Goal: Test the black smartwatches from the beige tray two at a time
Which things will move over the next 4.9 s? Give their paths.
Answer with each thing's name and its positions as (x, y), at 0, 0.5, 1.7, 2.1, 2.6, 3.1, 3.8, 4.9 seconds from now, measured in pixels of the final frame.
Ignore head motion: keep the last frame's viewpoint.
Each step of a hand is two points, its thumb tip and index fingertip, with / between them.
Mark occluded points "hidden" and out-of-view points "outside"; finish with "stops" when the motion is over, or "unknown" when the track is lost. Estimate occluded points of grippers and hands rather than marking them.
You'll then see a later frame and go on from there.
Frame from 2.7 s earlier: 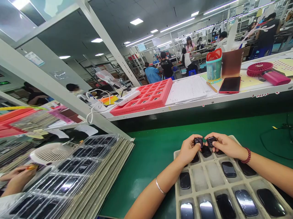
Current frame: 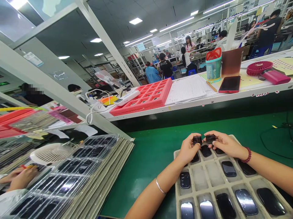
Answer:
black smartwatch: (211, 139) (211, 141) (211, 140) (211, 141) (211, 141) (211, 142) (211, 142) (213, 144)
left hand: (200, 145)/(201, 136) (200, 144)/(200, 135) (200, 146)/(200, 135) (200, 146)/(201, 135) (200, 144)/(201, 135) (200, 145)/(201, 135) (201, 144)/(201, 135) (200, 139)/(201, 140)
right hand: (212, 143)/(204, 136) (213, 145)/(204, 139) (213, 145)/(204, 138) (213, 145)/(204, 138) (213, 145)/(204, 139) (212, 145)/(204, 138) (212, 146)/(204, 139) (210, 143)/(207, 145)

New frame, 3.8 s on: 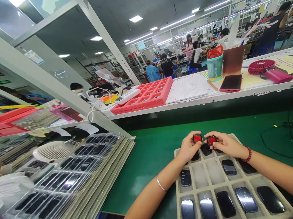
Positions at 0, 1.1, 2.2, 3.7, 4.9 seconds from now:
right hand: (212, 144)/(204, 138) (211, 142)/(208, 144) (212, 142)/(207, 136) (212, 144)/(207, 139) (212, 143)/(209, 142)

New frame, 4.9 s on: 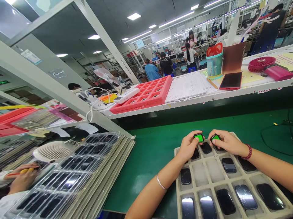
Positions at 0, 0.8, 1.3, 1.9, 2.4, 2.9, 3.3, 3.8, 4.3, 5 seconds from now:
black smartwatch: (215, 139) (214, 139) (212, 139) (213, 138) (212, 139) (212, 139) (211, 140) (211, 140) (211, 139) (211, 132)
left hand: (200, 138)/(202, 133) (200, 142)/(202, 133) (201, 141)/(202, 133) (201, 140)/(202, 133) (201, 141)/(202, 133) (200, 142)/(202, 134) (200, 141)/(202, 134) (200, 141)/(203, 135) (201, 142)/(201, 133) (202, 142)/(197, 127)
right hand: (212, 141)/(209, 141) (213, 143)/(209, 141) (212, 144)/(205, 138) (213, 142)/(206, 137) (213, 141)/(205, 136) (212, 143)/(205, 138) (212, 143)/(205, 140) (211, 143)/(206, 141) (213, 145)/(204, 138) (212, 140)/(207, 125)

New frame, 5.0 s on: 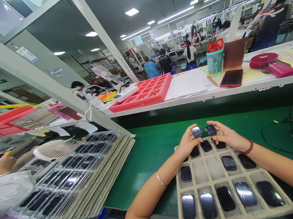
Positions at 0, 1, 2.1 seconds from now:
left hand: (202, 140)/(197, 126) (204, 142)/(201, 129) (203, 140)/(203, 131)
right hand: (212, 139)/(207, 123) (213, 139)/(207, 128) (212, 141)/(207, 135)

